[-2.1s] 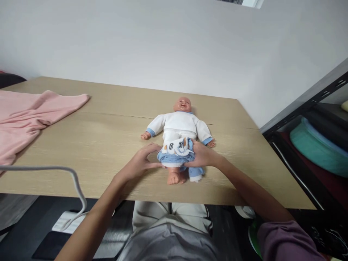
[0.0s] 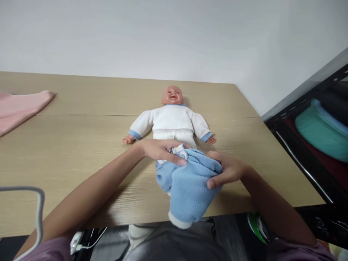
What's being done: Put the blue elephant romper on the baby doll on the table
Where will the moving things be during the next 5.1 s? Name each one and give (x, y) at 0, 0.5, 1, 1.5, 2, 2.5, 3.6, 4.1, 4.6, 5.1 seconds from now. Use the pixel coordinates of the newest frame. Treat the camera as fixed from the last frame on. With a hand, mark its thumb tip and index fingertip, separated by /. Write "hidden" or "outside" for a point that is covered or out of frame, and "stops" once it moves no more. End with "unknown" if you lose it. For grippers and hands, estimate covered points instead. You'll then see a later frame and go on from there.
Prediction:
blue elephant romper: (189, 181) (186, 167) (187, 158) (186, 162) (186, 159) (189, 162) (187, 185) (190, 182) (189, 178) (186, 171)
left hand: (184, 169)/(190, 164) (182, 155)/(188, 152) (166, 170)/(194, 152) (180, 158)/(185, 155) (183, 156)/(180, 162) (194, 164)/(192, 158) (187, 179)/(194, 161) (187, 184)/(194, 161) (189, 187)/(200, 161) (189, 180)/(192, 171)
right hand: (208, 187)/(214, 174) (199, 164)/(191, 163) (205, 150)/(188, 152) (202, 173)/(190, 165) (200, 168)/(188, 154) (202, 163)/(206, 163) (198, 199)/(198, 185) (201, 191)/(201, 179) (203, 182)/(211, 168) (204, 176)/(203, 165)

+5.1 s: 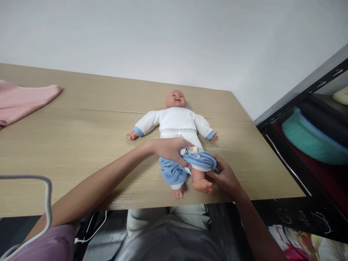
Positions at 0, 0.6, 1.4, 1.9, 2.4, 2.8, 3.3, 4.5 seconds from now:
blue elephant romper: (186, 163) (186, 163) (183, 160) (180, 156) (179, 152) (179, 149) (173, 145) (177, 142)
left hand: (190, 169)/(192, 162) (189, 174)/(193, 164) (167, 158)/(170, 153) (170, 150)/(168, 146) (165, 131)/(164, 130) (164, 135)/(162, 133) (161, 129)/(157, 129) (159, 120)/(157, 127)
right hand: (202, 168)/(202, 159) (201, 176)/(196, 159) (192, 143)/(194, 142) (194, 138)/(195, 140) (192, 131)/(193, 132) (195, 132)/(195, 133) (191, 133)/(193, 135) (195, 128)/(195, 128)

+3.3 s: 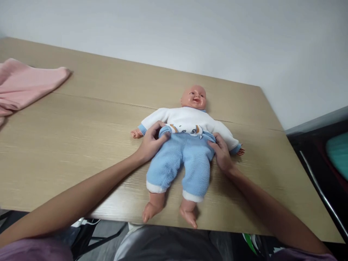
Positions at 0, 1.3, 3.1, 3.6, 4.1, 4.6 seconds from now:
left hand: (172, 133)/(167, 132) (172, 124)/(168, 129) (169, 129)/(166, 130) (169, 130)/(169, 131) (164, 122)/(163, 129) (167, 121)/(166, 125)
right hand: (206, 142)/(209, 144) (212, 135)/(212, 135) (213, 133)/(212, 136) (211, 136)/(211, 140) (212, 138)/(213, 141) (210, 136)/(209, 134)

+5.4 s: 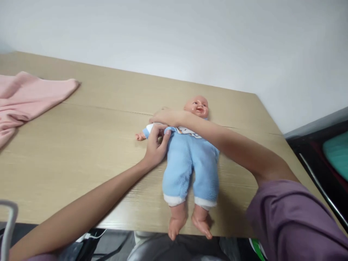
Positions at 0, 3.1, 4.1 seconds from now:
left hand: (171, 132)/(170, 131) (186, 116)/(183, 116) (196, 115)/(199, 110)

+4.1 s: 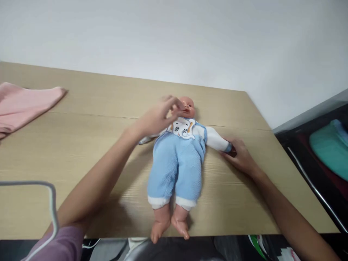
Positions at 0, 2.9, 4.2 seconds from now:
left hand: (181, 117)/(184, 112) (184, 122)/(189, 120) (195, 136)/(200, 133)
right hand: (220, 151)/(222, 140) (198, 127)/(197, 123) (202, 144)/(203, 140)

